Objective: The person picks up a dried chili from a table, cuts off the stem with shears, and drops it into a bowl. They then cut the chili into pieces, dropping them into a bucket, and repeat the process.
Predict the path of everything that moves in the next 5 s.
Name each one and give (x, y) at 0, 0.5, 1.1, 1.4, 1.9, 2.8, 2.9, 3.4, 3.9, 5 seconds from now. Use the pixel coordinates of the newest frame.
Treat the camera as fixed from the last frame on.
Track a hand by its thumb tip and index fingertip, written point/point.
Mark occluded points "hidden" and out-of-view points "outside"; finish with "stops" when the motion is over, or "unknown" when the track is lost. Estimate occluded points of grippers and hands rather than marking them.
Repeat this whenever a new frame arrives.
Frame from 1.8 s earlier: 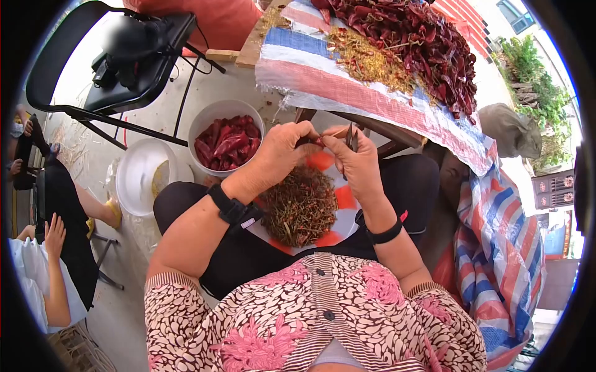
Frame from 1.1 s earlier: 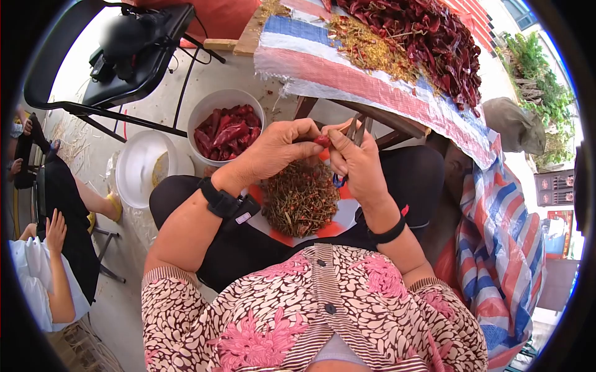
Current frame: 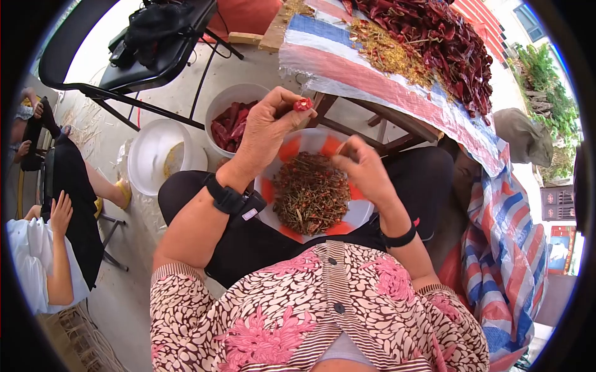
small metal shears with blue handles: (337, 156) (363, 161) (397, 137) (413, 125) (436, 108) (415, 103) (408, 103) (370, 114) (372, 123) (351, 114)
dried red chili: (301, 105) (261, 99) hidden hidden hidden hidden hidden hidden hidden hidden
large dried red chili: hidden hidden hidden hidden (429, 84) (399, 78) (386, 78) (338, 95) (338, 93) (335, 110)
left hand: (305, 108)/(304, 106) (267, 104)/(266, 95) (280, 139)/(273, 131) (289, 157)/(286, 151) (303, 154)/(304, 148) (315, 166)/(312, 159) (321, 160)/(317, 154) (311, 87)/(318, 91) (334, 92)/(341, 89) (334, 109)/(336, 111)
right hand: (332, 161)/(339, 156) (361, 163)/(365, 162) (462, 101)/(464, 99) (475, 98)/(476, 102) (430, 108)/(423, 95) (407, 105)/(400, 89) (399, 102)/(390, 89) (356, 115)/(350, 107) (370, 106)/(362, 108) (347, 120)/(356, 115)

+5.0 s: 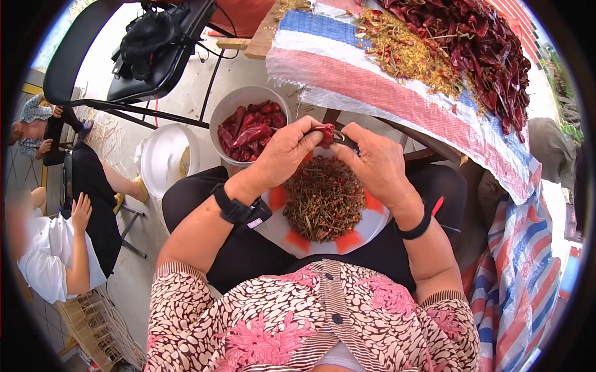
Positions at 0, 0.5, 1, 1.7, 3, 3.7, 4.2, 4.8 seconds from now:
small metal shears with blue handles: (344, 140) (357, 168) (337, 144) (347, 165) (326, 182) (370, 154) hidden hidden
large dried red chili: (324, 134) (327, 140) (318, 140) (317, 154) (263, 116) hidden hidden hidden
left hand: (321, 134)/(326, 135) (324, 137)/(331, 143) (320, 138)/(325, 143) (316, 150)/(325, 150) (262, 116)/(263, 108) (286, 141)/(282, 132) (290, 146)/(288, 139) (286, 151)/(285, 143)
right hand: (337, 149)/(350, 141) (346, 142)/(345, 161) (328, 151)/(330, 153) (343, 147)/(337, 172) (327, 189)/(324, 175) (369, 159)/(370, 152) (495, 106)/(499, 107) (499, 106)/(503, 105)

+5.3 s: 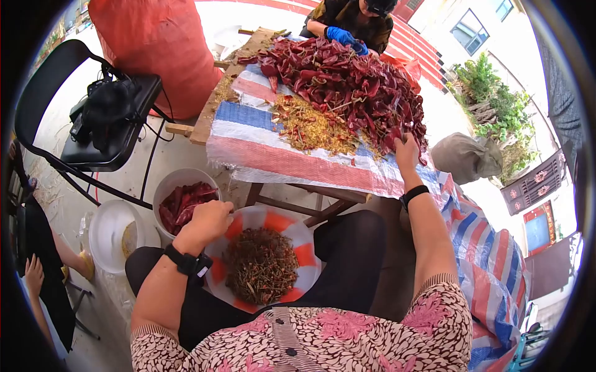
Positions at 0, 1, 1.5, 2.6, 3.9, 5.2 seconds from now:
small metal shears with blue handles: hidden (282, 224) (284, 232) (280, 240) hidden (264, 219)
dried red chili: (395, 138) (254, 221) (257, 225) (257, 248) hidden hidden
left hand: (230, 219)/(229, 212) (260, 229)/(265, 217) (260, 233)/(263, 222) (258, 258)/(262, 253) (205, 221)/(204, 196) (255, 227)/(261, 204)
right hand: (395, 139)/(401, 138) (263, 222)/(264, 216) (265, 228)/(268, 222) (271, 234)/(266, 235) (388, 155)/(388, 150) (256, 225)/(261, 204)

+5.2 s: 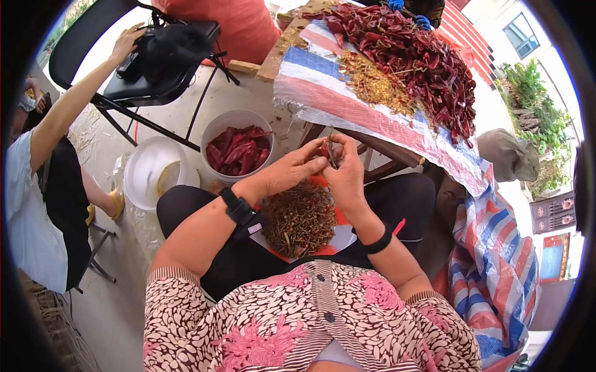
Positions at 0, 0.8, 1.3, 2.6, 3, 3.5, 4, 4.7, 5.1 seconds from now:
small metal shears with blue handles: (332, 155) (325, 168) (352, 158) hidden hidden (425, 131) (337, 187) (324, 180) (350, 163)
dried red chili: (323, 150) (311, 158) (320, 170) hidden hidden hidden hidden hidden hidden
dried red chili: hidden hidden hidden hidden hidden (416, 123) (320, 164) (311, 164) (319, 157)
left hand: (324, 159)/(330, 141) (319, 163)/(322, 164) (325, 177)/(332, 179) (253, 146)/(254, 120) (271, 162)/(274, 146) (309, 159)/(316, 140) (313, 166)/(318, 158) (316, 165)/(317, 169) (316, 157)/(323, 159)
right hand: (323, 160)/(330, 140) (320, 158)/(324, 153) (344, 149)/(340, 154) (441, 128)/(445, 124) (449, 120)/(452, 118) (421, 115)/(417, 119) (330, 159)/(323, 158) (317, 173)/(320, 166) (333, 158)/(332, 155)

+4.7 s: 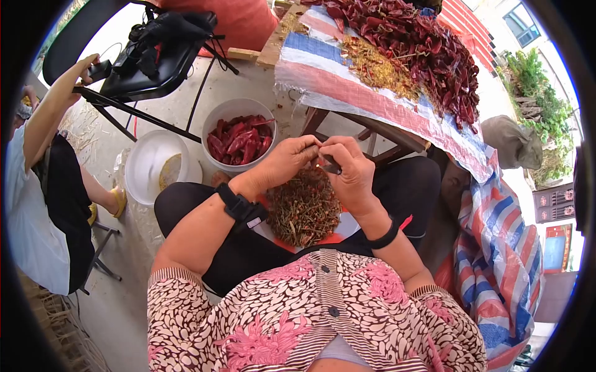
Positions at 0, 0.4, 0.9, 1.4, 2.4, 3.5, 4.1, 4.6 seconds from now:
small metal shears with blue handles: (331, 166) (357, 147) (335, 179) (357, 147) hidden (368, 142) (329, 133) (335, 132)
dried red chili: hidden hidden hidden hidden hidden (339, 110) (307, 131) (312, 124)
left hand: (322, 150)/(323, 154) (321, 142)/(329, 144) (321, 145)/(331, 155) (323, 146)/(333, 158) (260, 128)/(258, 117) (304, 113)/(315, 111) (309, 141)/(308, 141) (306, 137)/(316, 121)
right hand: (323, 158)/(326, 151) (340, 142)/(338, 139) (341, 143)/(334, 142) (339, 143)/(335, 142) (411, 125)/(408, 126) (354, 133)/(345, 120) (311, 127)/(308, 120) (315, 126)/(315, 120)

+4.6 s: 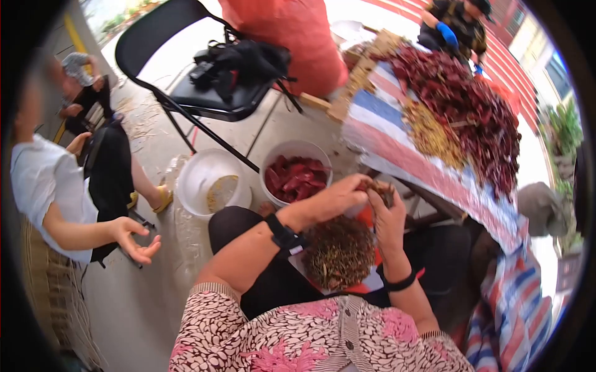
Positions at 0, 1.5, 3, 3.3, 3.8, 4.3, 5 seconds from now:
small metal shears with blue handles: (387, 198) (409, 202) (492, 158) (431, 202) (404, 208) (371, 212) (402, 213)
dried red chili: (370, 187) (364, 199) hidden hidden hidden hidden hidden
slender dried red chili: hidden hidden (486, 140) (409, 185) (377, 198) (362, 202) (343, 189)
left hand: (362, 197)/(373, 183) (362, 207)/(370, 201) (342, 207)/(347, 197) (385, 201)/(403, 175) (372, 206)/(386, 190) (369, 203)/(373, 204) (337, 195)/(342, 190)
right hand: (372, 190)/(373, 184) (397, 197)/(391, 200) (482, 151)/(482, 151) (419, 200)/(415, 198) (385, 204)/(386, 195) (372, 204)/(373, 200) (393, 206)/(389, 211)

